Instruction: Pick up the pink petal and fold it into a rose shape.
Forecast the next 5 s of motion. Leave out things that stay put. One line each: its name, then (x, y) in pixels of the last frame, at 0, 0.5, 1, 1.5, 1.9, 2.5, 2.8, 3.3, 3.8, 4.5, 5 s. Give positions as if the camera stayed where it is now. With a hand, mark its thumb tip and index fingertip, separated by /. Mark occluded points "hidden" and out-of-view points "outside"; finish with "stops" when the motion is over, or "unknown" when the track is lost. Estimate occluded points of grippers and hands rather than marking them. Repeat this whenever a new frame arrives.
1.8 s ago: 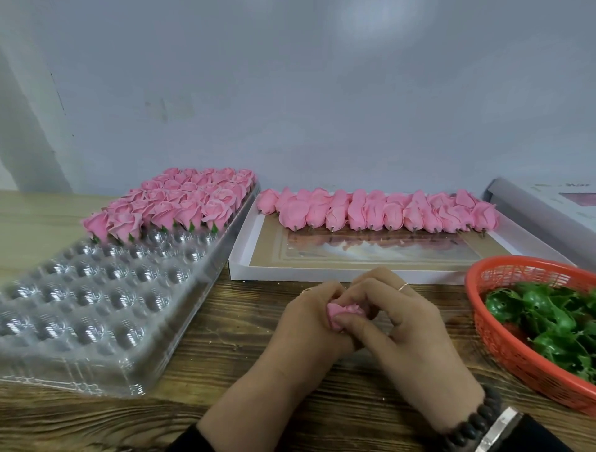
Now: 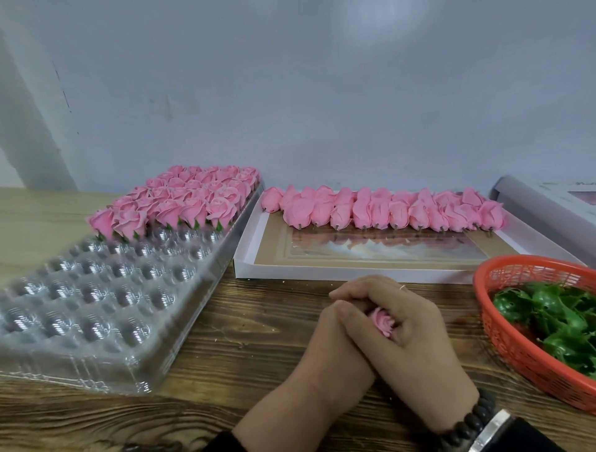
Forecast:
pink rose with green sepal: (381, 322) (346, 293) (366, 326) (369, 313) (352, 301) (363, 308) (370, 312) (382, 311) (381, 309) (366, 307) (385, 313)
left hand: (374, 329)/(388, 305) (386, 301)/(388, 300) (399, 320)/(420, 326) (386, 313)/(396, 332) (379, 310)/(379, 322) (399, 371)/(409, 396) (397, 325)/(402, 336) (397, 312)/(400, 321) (379, 310)/(403, 311) (392, 323)/(398, 335) (383, 306)/(400, 314)
right hand: (338, 309)/(323, 300) (360, 297)/(343, 256) (362, 286)/(328, 286) (336, 322)/(325, 282) (340, 328)/(335, 254) (332, 312)/(306, 315) (336, 333)/(320, 269) (349, 299)/(329, 267) (340, 299)/(324, 283) (338, 329)/(332, 267) (342, 285)/(328, 291)

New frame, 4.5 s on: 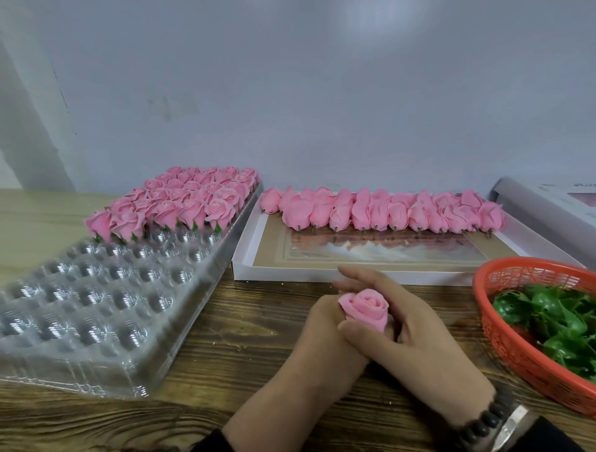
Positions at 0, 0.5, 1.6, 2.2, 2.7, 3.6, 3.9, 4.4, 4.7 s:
pink rose with green sepal: (365, 310) (384, 316) (388, 316) (373, 313) (377, 324) (371, 319) (380, 318) (367, 313) (387, 310)
left hand: (391, 326)/(397, 338) (383, 308)/(399, 317) (391, 316)/(407, 313) (400, 323)/(408, 334) (389, 311)/(409, 337) (381, 303)/(392, 332) (396, 331)/(413, 332) (392, 304)/(399, 326) (396, 316)/(406, 303)
right hand: (337, 333)/(331, 270) (341, 288)/(327, 294) (342, 292)/(326, 296) (334, 330)/(334, 266) (356, 292)/(328, 289) (372, 289)/(331, 273) (340, 308)/(309, 303) (374, 287)/(335, 262) (350, 295)/(325, 284)

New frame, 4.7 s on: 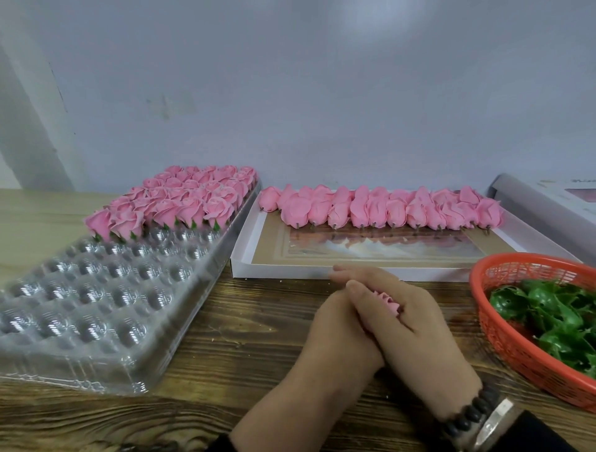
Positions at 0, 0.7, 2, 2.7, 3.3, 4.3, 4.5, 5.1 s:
pink rose with green sepal: (384, 305) (358, 296) (374, 303) (355, 298) (371, 305) (350, 305) (359, 302) (373, 292)
left hand: (393, 311)/(403, 298) (384, 300)/(385, 313) (383, 307)/(401, 308) (387, 306)/(386, 316) (390, 312)/(402, 325) (372, 313)/(372, 299) (378, 333)/(367, 250) (373, 310)/(375, 279)
right hand: (347, 290)/(322, 280) (342, 312)/(331, 253) (335, 287)/(319, 277) (340, 340)/(332, 258) (339, 323)/(322, 270) (330, 315)/(327, 301) (345, 316)/(340, 292) (354, 299)/(358, 275)

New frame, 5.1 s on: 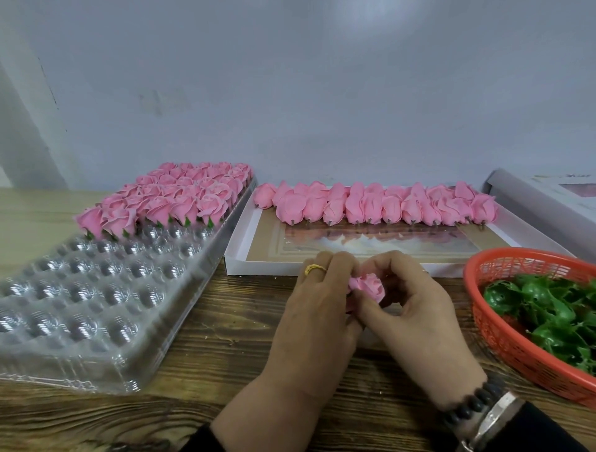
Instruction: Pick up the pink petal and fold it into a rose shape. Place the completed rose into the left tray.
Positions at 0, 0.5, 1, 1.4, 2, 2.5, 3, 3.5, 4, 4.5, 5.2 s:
pink rose with green sepal: (367, 288) (360, 292) (250, 196) (138, 199) (147, 218) (152, 217) (148, 215) (149, 218) (142, 214) (152, 221) hidden
left hand: (367, 307)/(368, 275) (369, 298)/(365, 285) (275, 208)/(251, 194) (152, 208)/(134, 191) (157, 229)/(139, 212) (155, 231)/(140, 218) (157, 226)/(137, 215) (158, 228)/(141, 217) (150, 222)/(130, 212) (154, 231)/(143, 220) (169, 178)/(153, 166)
right hand: (347, 296)/(351, 272) (370, 269)/(363, 258) (372, 270)/(371, 251) (365, 279)/(367, 254) (362, 287)/(359, 265) (361, 287)/(357, 263) (359, 284)/(354, 261) (359, 284)/(353, 261) (358, 285)/(353, 261) (357, 285)/(351, 262) (359, 279)/(353, 257)

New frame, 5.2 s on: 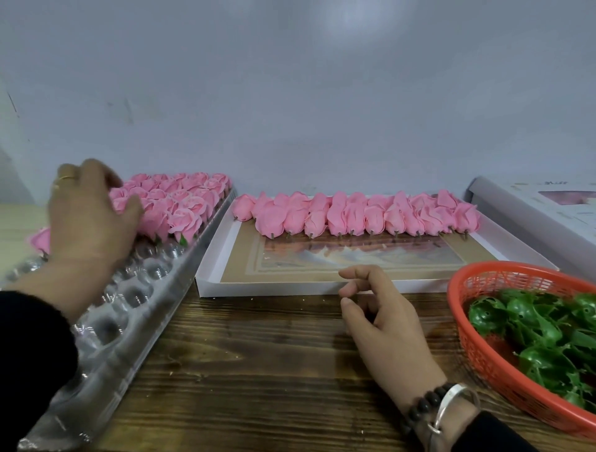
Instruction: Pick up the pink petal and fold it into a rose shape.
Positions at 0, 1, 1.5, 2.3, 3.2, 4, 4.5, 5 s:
pink rose bud: (270, 222) (277, 217) (273, 207) (326, 286) (350, 297) (317, 303) (315, 306) (277, 294)
left hand: (132, 194)/(114, 181) (276, 228)/(263, 211) (278, 213)/(264, 209) (343, 301)/(323, 283) (368, 331)/(338, 266) (358, 312)/(352, 293) (356, 309)/(354, 311) (343, 301)/(329, 298)
right hand: (340, 301)/(332, 278) (335, 303)/(328, 279) (336, 304)/(329, 280) (329, 290)/(317, 310) (338, 296)/(330, 284) (328, 319)/(318, 267) (321, 315)/(318, 272) (315, 334)/(315, 307)

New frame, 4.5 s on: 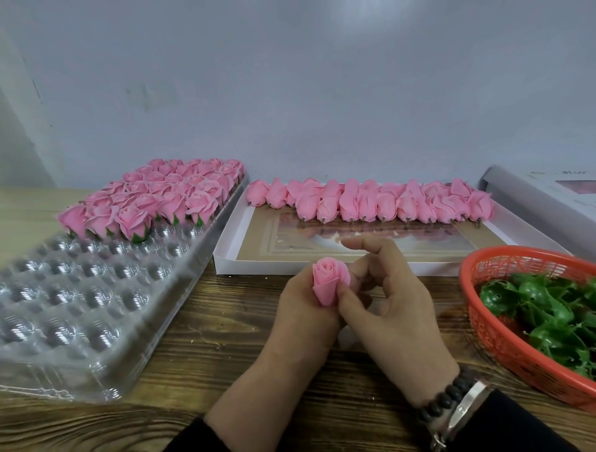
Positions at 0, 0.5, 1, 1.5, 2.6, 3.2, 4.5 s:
pink rose bud: (330, 281) (294, 267) (307, 272) (308, 278) (354, 306) (297, 274) (341, 302)
left hand: (369, 285)/(367, 287) (357, 275)/(344, 273) (358, 263)/(350, 267) (365, 265)/(358, 278) (379, 311)/(369, 296) (349, 258)/(350, 277) (362, 328)/(329, 227)
right hand: (335, 290)/(333, 247) (328, 309)/(330, 281) (310, 304)/(319, 296) (314, 298)/(313, 313) (336, 303)/(338, 306) (324, 317)/(342, 281) (331, 316)/(316, 288)

